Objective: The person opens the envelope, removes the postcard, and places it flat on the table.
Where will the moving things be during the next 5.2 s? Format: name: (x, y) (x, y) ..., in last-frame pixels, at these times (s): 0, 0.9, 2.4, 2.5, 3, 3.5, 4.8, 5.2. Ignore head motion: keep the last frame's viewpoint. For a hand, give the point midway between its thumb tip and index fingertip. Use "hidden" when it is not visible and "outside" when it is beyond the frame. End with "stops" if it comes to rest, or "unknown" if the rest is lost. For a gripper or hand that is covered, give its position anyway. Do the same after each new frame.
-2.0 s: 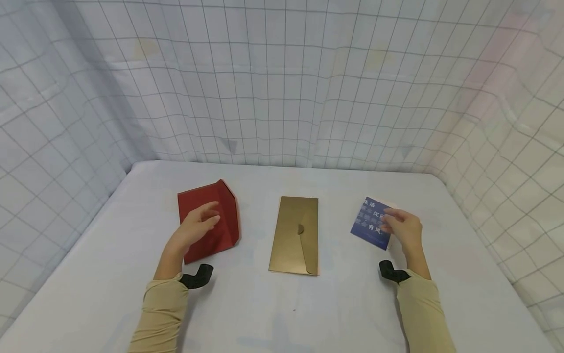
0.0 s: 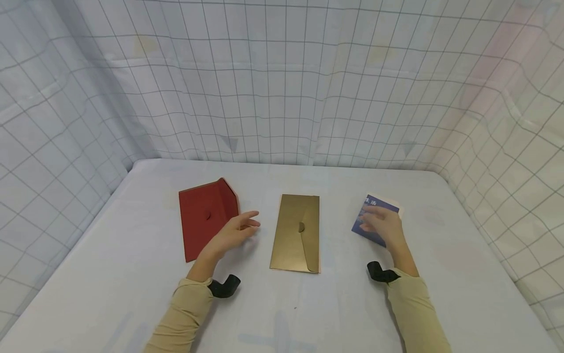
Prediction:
left hand: (248, 222) (261, 227) (264, 228) (264, 228) (265, 228) (268, 226) (278, 223) (279, 227)
right hand: (356, 210) (329, 220) (312, 228) (310, 228) (307, 227) (307, 226) (302, 224) (300, 229)

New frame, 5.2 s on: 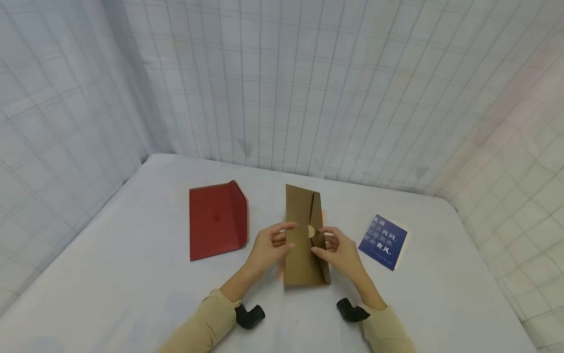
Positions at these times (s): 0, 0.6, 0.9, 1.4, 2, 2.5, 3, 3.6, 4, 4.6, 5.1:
gold envelope: (305, 236) (303, 235) (302, 234) (302, 232) (301, 228) (302, 228) (304, 227) (308, 232) (311, 236) (314, 241) (315, 241)
left hand: (287, 234) (285, 234) (282, 233) (279, 231) (277, 228) (277, 228) (280, 228) (284, 231) (288, 235) (290, 239) (291, 239)
right hand: (307, 238) (309, 237) (313, 234) (319, 226) (328, 219) (329, 222) (327, 225) (321, 231) stops

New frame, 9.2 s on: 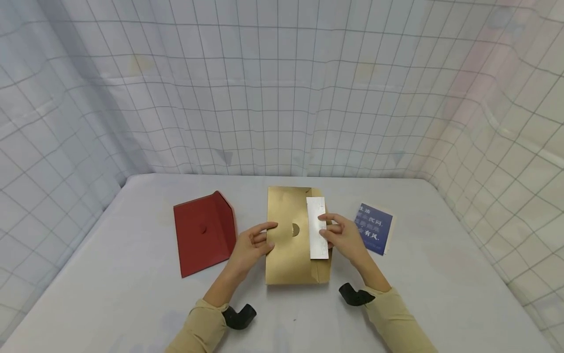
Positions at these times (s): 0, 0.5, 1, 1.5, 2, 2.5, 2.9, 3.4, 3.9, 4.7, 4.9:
gold envelope: (293, 234) (289, 232) (286, 231) (282, 229) (279, 226) (276, 225) (273, 223) (269, 221) (266, 221) (262, 220) (258, 218)
white postcard with Chinese characters: (316, 227) (313, 226) (314, 225) (315, 222) (316, 222) (316, 221) (318, 219) (322, 218) (326, 215) (337, 210) (341, 209)
left hand: (267, 235) (263, 232) (261, 231) (256, 229) (253, 227) (249, 225) (246, 223) (242, 221) (239, 220) (234, 218) (231, 217)
right hand: (310, 225) (313, 223) (315, 222) (318, 221) (319, 220) (321, 218) (323, 217) (327, 216) (332, 214) (343, 209) (347, 208)

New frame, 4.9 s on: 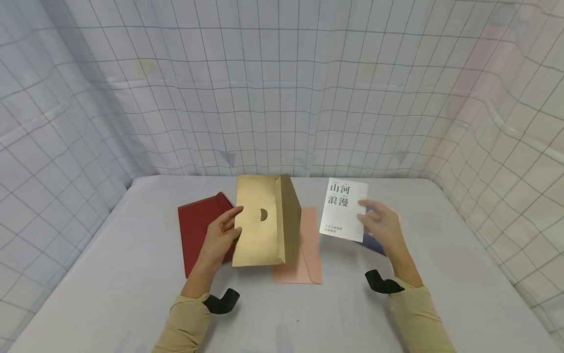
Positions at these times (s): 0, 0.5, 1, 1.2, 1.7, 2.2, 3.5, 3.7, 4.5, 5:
gold envelope: (261, 219) (249, 215) (239, 213) (234, 211) (227, 211) (221, 211) (211, 214) (210, 215) (204, 221) (204, 224)
white postcard with Chinese characters: (344, 209) (353, 206) (356, 206) (356, 206) (364, 204) (371, 203) (381, 207) (381, 206) (381, 213) (380, 220)
left hand: (234, 217) (220, 215) (210, 213) (205, 212) (198, 211) (192, 212) (182, 217) (180, 219) (177, 225) (176, 227)
right hand: (350, 208) (357, 206) (363, 206) (362, 206) (372, 205) (378, 205) (385, 209) (385, 210) (386, 216) (385, 223)

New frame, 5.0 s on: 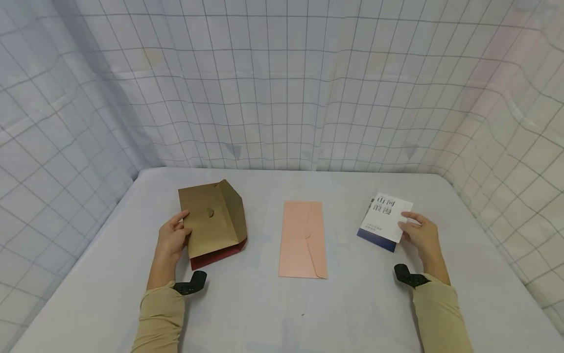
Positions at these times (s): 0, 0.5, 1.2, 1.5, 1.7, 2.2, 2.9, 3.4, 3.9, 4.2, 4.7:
left hand: (181, 219) (182, 222) (181, 222) (180, 223) (178, 224) (176, 224) (178, 218) (185, 216) (200, 214) (209, 214) (227, 216)
right hand: (392, 219) (389, 222) (395, 222) (399, 221) (401, 222) (407, 221) (407, 217) (400, 216) (390, 216) (383, 216) (375, 216)

